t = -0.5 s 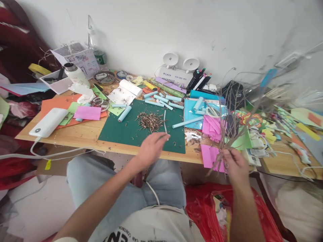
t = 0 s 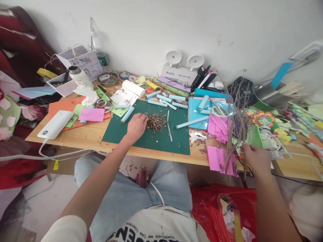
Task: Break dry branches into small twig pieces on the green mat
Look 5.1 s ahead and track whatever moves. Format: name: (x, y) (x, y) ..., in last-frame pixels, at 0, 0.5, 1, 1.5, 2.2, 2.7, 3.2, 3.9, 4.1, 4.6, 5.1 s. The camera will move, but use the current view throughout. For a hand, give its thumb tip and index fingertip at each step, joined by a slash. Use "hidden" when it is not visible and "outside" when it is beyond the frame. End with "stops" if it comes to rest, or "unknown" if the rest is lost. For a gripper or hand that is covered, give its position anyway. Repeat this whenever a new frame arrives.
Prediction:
long forked dry branch: (242, 131) (251, 133) (248, 127) stops
left hand: (147, 119)/(148, 118) (164, 130)/(160, 115) (154, 127)/(151, 113) (141, 131)/(144, 124) (156, 112)/(158, 111) (153, 113)/(155, 113) (153, 114)/(153, 115) (153, 115)/(156, 113) (153, 116)/(156, 114) (152, 112)/(152, 113) (153, 113)/(154, 115)
right hand: (242, 144)/(243, 151) (251, 149)/(247, 155) (254, 144)/(266, 138) (165, 120)/(164, 113) (159, 113)/(159, 112) (157, 113)/(156, 110) (158, 114)/(155, 114) (158, 114)/(155, 115) (158, 114)/(155, 116) (156, 115)/(155, 112) (160, 113)/(157, 115)

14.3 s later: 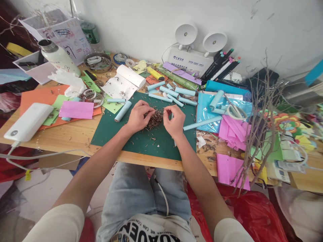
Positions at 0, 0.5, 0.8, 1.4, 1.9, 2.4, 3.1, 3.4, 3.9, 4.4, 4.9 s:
right hand: (166, 111)/(164, 113) (161, 113)/(159, 116) (162, 113)/(160, 117) (162, 114)/(160, 114) (161, 114)/(159, 116) (159, 113)/(157, 114) (161, 114)/(158, 113) (163, 113)/(160, 114) (159, 113)/(156, 114) (163, 112)/(161, 114) (160, 114)/(157, 114)

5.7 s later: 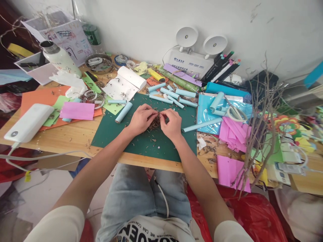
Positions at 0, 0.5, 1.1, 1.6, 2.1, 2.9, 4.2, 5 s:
pile of small twig pieces: (155, 123) (155, 123) (155, 123) (153, 119) (161, 117) (159, 118) (161, 108) (156, 110)
thin translucent glue stick: hidden hidden hidden (175, 139) (173, 124) (166, 119) (171, 146) (204, 114)
left hand: (156, 115)/(158, 114) (155, 114)/(156, 114) (154, 112)/(156, 110) (152, 132)/(147, 110) (164, 122)/(162, 105) (162, 131)/(149, 110) (162, 109)/(160, 97) (146, 102)/(151, 100)
right hand: (162, 115)/(160, 117) (160, 115)/(158, 116) (162, 114)/(159, 115) (170, 112)/(166, 107) (176, 138)/(176, 139) (180, 131)/(180, 126) (192, 148)/(188, 147) (212, 125)/(211, 125)

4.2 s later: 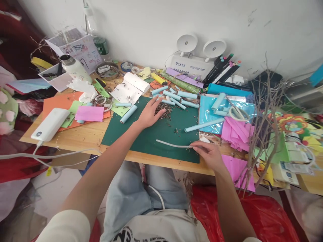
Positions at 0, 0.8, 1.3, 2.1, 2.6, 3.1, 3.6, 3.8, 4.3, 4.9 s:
thin translucent glue stick: (174, 145) (206, 114) (203, 114) stops
small twig piece: hidden hidden hidden (161, 113) (162, 124) (159, 123) (159, 125) (159, 125) stops
left hand: (165, 110)/(163, 99) (149, 104)/(155, 102) (149, 104)/(154, 101) (148, 105)/(152, 100) (161, 128)/(159, 121) (159, 126)/(159, 126) (159, 126)/(159, 123) (158, 127)/(158, 126) (158, 128)/(155, 126) (158, 129)/(155, 127)
right hand: (194, 147)/(191, 146) (213, 125)/(212, 124) (172, 130)/(169, 127) (163, 112)/(161, 114) (165, 121)/(165, 122) (163, 125)/(160, 123) (162, 126)/(161, 128) stops

